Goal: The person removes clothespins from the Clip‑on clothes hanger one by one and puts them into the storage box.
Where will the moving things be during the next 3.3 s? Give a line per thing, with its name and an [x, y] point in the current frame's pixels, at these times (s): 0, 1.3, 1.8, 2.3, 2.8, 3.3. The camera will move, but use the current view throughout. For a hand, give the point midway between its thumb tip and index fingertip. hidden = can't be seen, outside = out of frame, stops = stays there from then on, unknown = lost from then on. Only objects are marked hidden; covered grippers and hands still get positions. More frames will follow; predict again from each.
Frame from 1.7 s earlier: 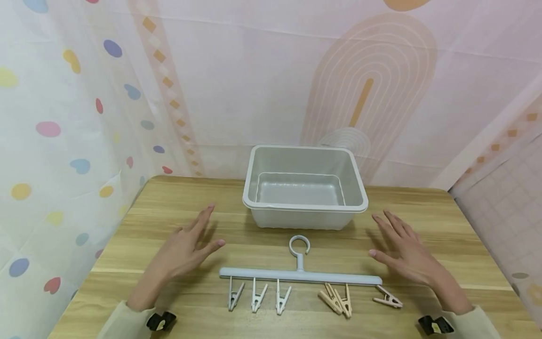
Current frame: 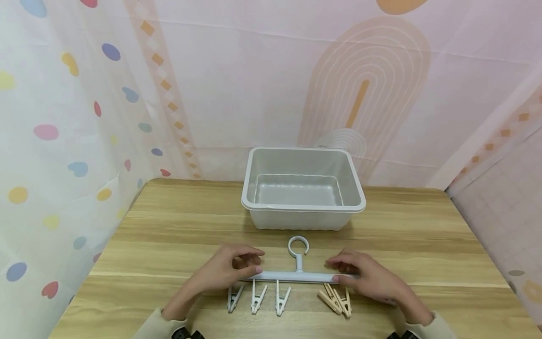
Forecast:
pale blue clip-on clothes hanger: [299, 276] [299, 273] [299, 264] [298, 252] [303, 243] [312, 233]
gray clothespin: [233, 300] [230, 300] hidden hidden hidden [244, 232]
white clothespin: [257, 300] [255, 298] [253, 283] [252, 268] [250, 252] [264, 233]
white clothespin: [282, 301] [280, 298] [275, 273] [278, 261] [281, 249] [290, 239]
left hand: [251, 261] [252, 274] [249, 264] [246, 252] [248, 238] [242, 220]
right hand: [316, 270] [318, 276] [316, 267] [316, 257] [319, 248] [332, 241]

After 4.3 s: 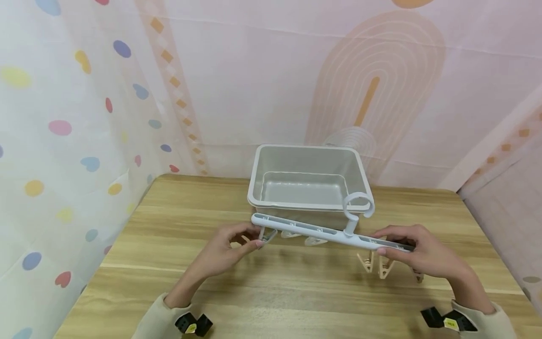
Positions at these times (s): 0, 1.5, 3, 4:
pale blue clip-on clothes hanger: [340, 236] [350, 244] stops
gray clothespin: [267, 237] [262, 241] [245, 200] [261, 170]
white clothespin: [290, 234] [294, 241] [302, 239] [301, 240]
white clothespin: [315, 241] [333, 254] stops
left hand: [252, 239] [247, 241] [231, 205] [246, 175]
right hand: [362, 244] [371, 252] stops

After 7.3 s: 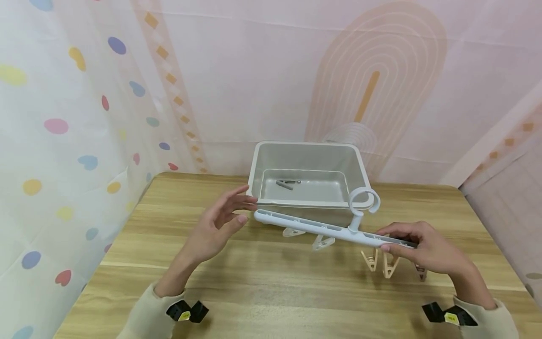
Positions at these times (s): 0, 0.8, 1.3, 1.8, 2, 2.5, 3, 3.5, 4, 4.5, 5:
white clothespin: [293, 232] [290, 232] [287, 233] [291, 240] [291, 242] [283, 238] [277, 238] [283, 239] [288, 238] [283, 233] [284, 235]
left hand: [236, 202] [259, 229] [273, 235] [279, 238] [279, 239] [272, 236] [268, 235] [274, 233] [278, 235] [274, 231] [271, 231]

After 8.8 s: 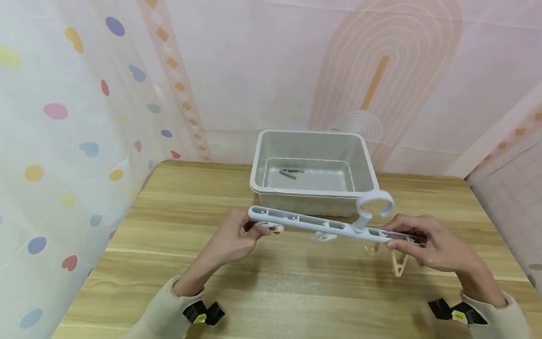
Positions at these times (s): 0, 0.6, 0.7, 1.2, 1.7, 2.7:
white clothespin: [272, 227] [251, 210] [251, 205] [253, 185] [263, 167] hidden
left hand: [264, 230] [246, 215] [245, 210] [244, 188] [252, 171] [254, 153]

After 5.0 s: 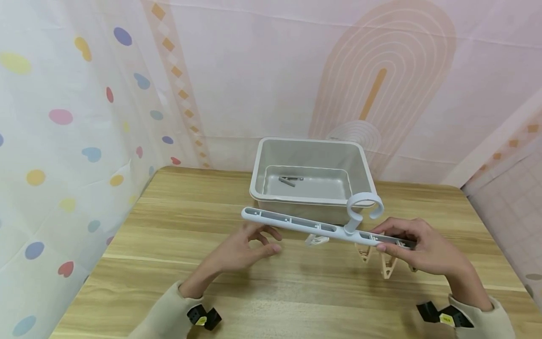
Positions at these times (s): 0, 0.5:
left hand: [270, 236] [288, 242]

